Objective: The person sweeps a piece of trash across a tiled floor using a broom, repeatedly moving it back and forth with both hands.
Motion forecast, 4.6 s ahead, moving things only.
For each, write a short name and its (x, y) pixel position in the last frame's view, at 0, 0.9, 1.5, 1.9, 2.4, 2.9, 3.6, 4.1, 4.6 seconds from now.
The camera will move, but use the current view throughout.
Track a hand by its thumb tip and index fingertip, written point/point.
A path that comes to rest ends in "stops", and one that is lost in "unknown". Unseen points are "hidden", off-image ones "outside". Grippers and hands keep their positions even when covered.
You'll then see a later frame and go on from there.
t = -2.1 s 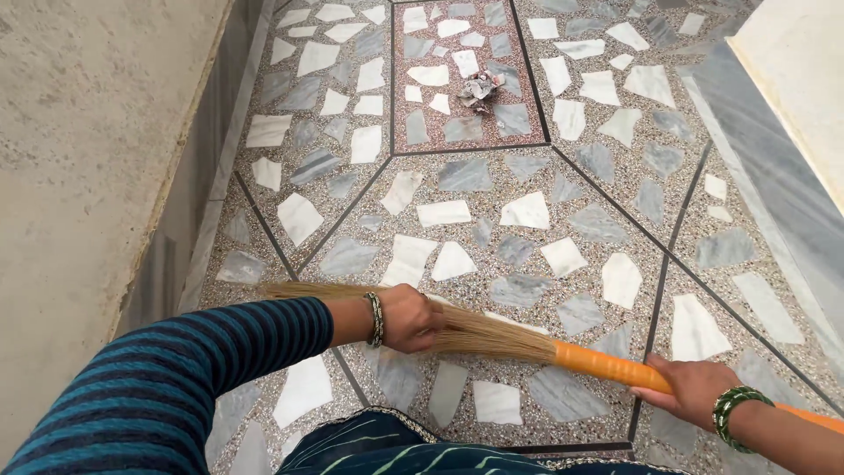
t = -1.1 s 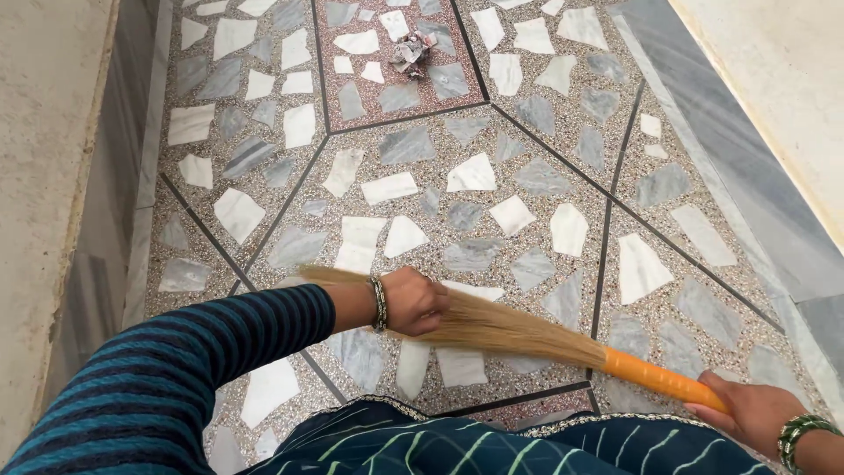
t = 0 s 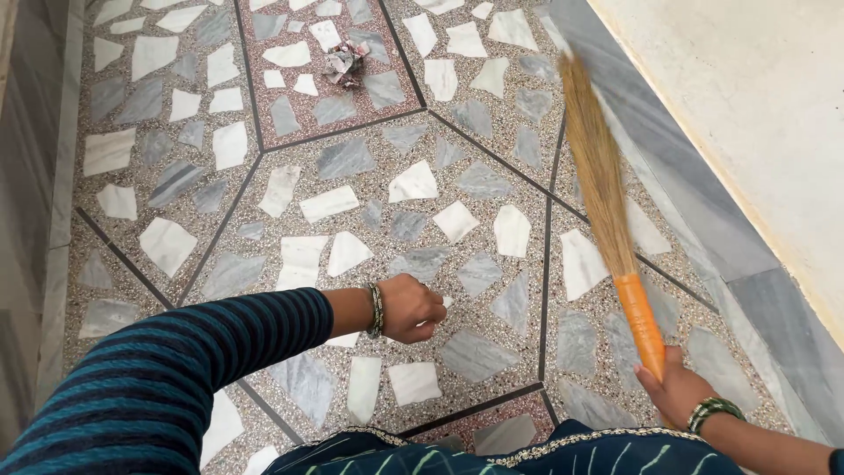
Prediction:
grass broom with orange handle: (628, 278) (620, 245) (425, 183) (488, 191) (483, 283) (393, 205) (434, 226) (396, 241) (328, 292)
crumpled silver and red wrapper: (344, 65) (344, 65) (329, 98) (208, 117) stops
left hand: (429, 324)/(423, 319) (381, 337)/(374, 333) (392, 356)/(385, 350) (385, 354)/(379, 349) (377, 349)/(369, 344) (390, 365)/(384, 359) (383, 372)/(378, 363) (353, 389)/(346, 380) (339, 398)/(331, 390)
right hand: (639, 373)/(666, 362) (609, 325)/(641, 310) (453, 245)/(471, 221) (520, 273)/(537, 253) (511, 364)/(522, 354) (423, 277)/(440, 279) (499, 253)/(507, 228) (469, 270)/(475, 244) (410, 284)/(402, 259)

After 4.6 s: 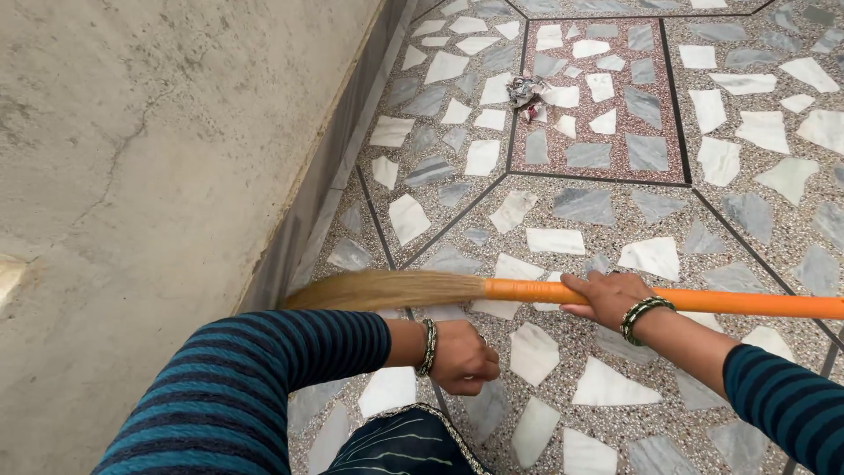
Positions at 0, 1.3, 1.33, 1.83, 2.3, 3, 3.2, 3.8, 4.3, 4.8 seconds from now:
grass broom with orange handle: (488, 289) (514, 238) (514, 238) (420, 258) (489, 236) (540, 298) (590, 345) (607, 230) (582, 276) (611, 436)
crumpled silver and red wrapper: (526, 94) (526, 94) (526, 94) (526, 94) (526, 94) (526, 94) (526, 94) (604, 135) (576, 145) (576, 145)
left hand: (476, 384)/(470, 374) (440, 287)/(441, 287) (436, 291)/(438, 291) (386, 322)/(383, 315) (391, 327)/(390, 323) (456, 334)/(457, 328) (452, 346)/(451, 340) (477, 348)/(474, 339) (470, 351)/(469, 340) (480, 398)/(481, 389)
right hand: (569, 312)/(568, 285) (555, 277)/(575, 270) (555, 278)/(575, 271) (459, 293)/(480, 303) (518, 274)/(529, 293) (595, 356)/(606, 357) (666, 393)/(682, 382) (642, 282)/(666, 294) (626, 326)/(647, 328) outside

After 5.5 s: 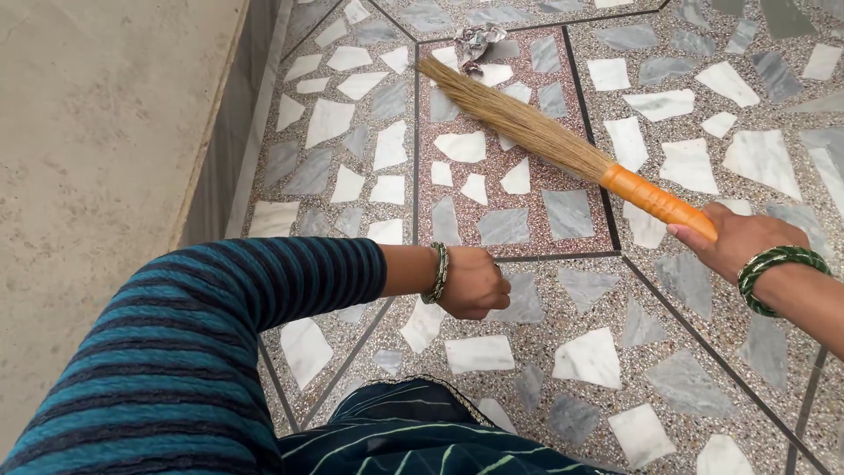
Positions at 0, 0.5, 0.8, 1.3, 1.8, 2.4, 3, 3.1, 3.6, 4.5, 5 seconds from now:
grass broom with orange handle: (608, 175) (563, 309) (561, 201) (593, 347) (483, 267) (387, 339) (469, 241) (494, 241) (526, 251) (597, 302) (584, 227)
crumpled silver and red wrapper: (476, 44) (446, 136) stops
left hand: (479, 310)/(482, 298) (449, 341)/(451, 329) (435, 295)/(435, 287) (466, 320)/(462, 310) (541, 325)/(536, 314) (423, 332)/(418, 321) (335, 351)/(331, 343) (338, 346)/(334, 340) (386, 341)/(382, 335) (381, 360)/(375, 350) (376, 359)/(367, 352)
right hand: (676, 235)/(711, 228) (655, 325)/(662, 295) (632, 234)/(658, 222) (691, 348)/(692, 316) (565, 285)/(586, 256) (485, 377)/(506, 357) (511, 284)/(537, 294) (531, 285)/(555, 300) (577, 324)/(600, 328) (680, 362)/(703, 336) (649, 293)/(681, 285)

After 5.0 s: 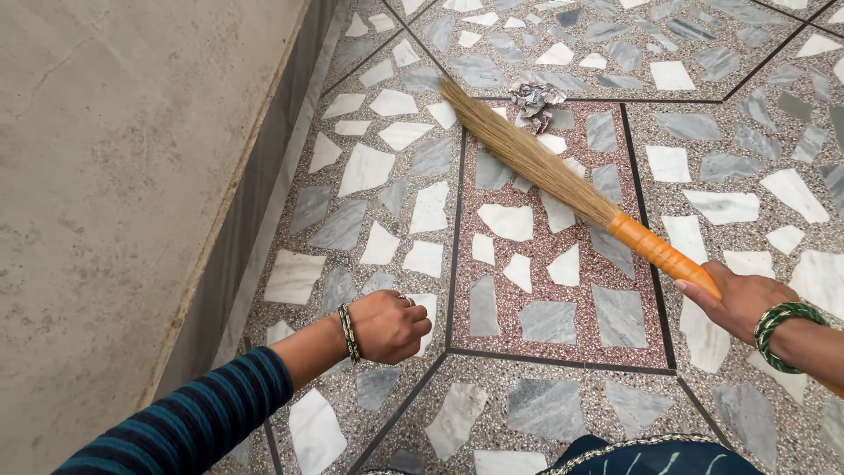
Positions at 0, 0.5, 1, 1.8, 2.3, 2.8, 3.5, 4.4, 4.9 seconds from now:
grass broom with orange handle: (615, 223) (465, 291) (465, 173) (480, 191) (572, 180) (535, 346) (593, 169) (575, 222) (753, 469)
crumpled silver and red wrapper: (533, 100) (533, 100) (533, 100) (533, 100) (533, 93) (536, 75) (557, 49) (539, 81) (539, 81)
left hand: (417, 339)/(408, 332) (399, 348)/(394, 337) (405, 345)/(398, 336) (397, 341)/(389, 334) (403, 338)/(394, 330) (410, 324)/(404, 313) (485, 281)/(477, 272) (483, 339)/(483, 330) (563, 364)/(571, 352)
right hand: (680, 289)/(708, 282) (549, 293)/(554, 266) (512, 205)/(538, 196) (510, 230)/(519, 245) (605, 222)/(621, 240) (623, 380)/(636, 364) (634, 224)/(659, 226) (624, 284)/(645, 282) outside

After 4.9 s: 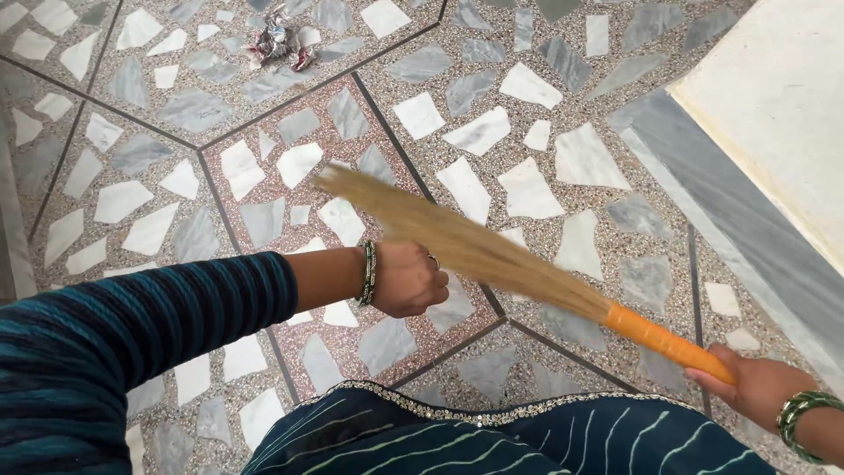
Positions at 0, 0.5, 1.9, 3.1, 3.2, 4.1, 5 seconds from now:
grass broom with orange handle: (611, 314) (603, 183) (569, 167) (491, 274) (486, 280) (490, 225) (350, 279)
left hand: (422, 306)/(424, 292) (466, 304)/(467, 294) (399, 307)/(403, 300) (386, 329)/(391, 318) (389, 335)/(394, 323) (356, 368)/(355, 359) (334, 269)/(324, 261)
right hand: (689, 373)/(708, 361) (662, 258)/(692, 258) (563, 236)/(576, 250) unknown

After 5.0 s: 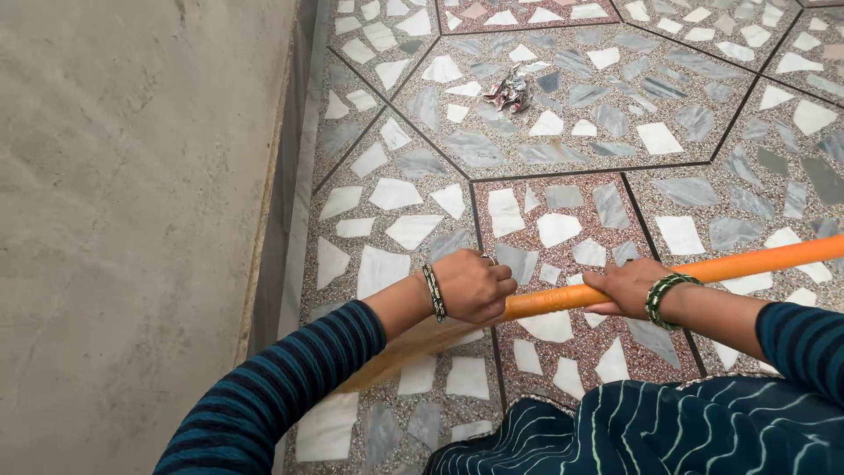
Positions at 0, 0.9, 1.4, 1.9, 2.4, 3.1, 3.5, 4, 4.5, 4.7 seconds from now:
grass broom with orange handle: (491, 310) (554, 194) (519, 334) (599, 208) (495, 259) (610, 164) (453, 300) (508, 205) (484, 311) (446, 373)
crumpled silver and red wrapper: (510, 92) (510, 92) (510, 92) (510, 92) (510, 92) (494, 54) (520, 57) stops
left hand: (503, 304)/(495, 294) (424, 307)/(417, 300) (455, 310)/(455, 302) (447, 334)/(442, 328) (445, 320)/(440, 315) (408, 296)/(402, 288) (428, 299)/(426, 295) (384, 279)/(383, 276) (446, 297)/(448, 286) (463, 303)/(465, 294)
right hand: (589, 312)/(595, 284) (587, 236)/(617, 262) (604, 361)/(619, 342) (663, 251)/(694, 241) (570, 288)/(593, 280) (666, 215)/(709, 210) (544, 316)/(556, 291) (556, 244)/(582, 239) (589, 318)/(585, 280) (544, 348)/(533, 316)

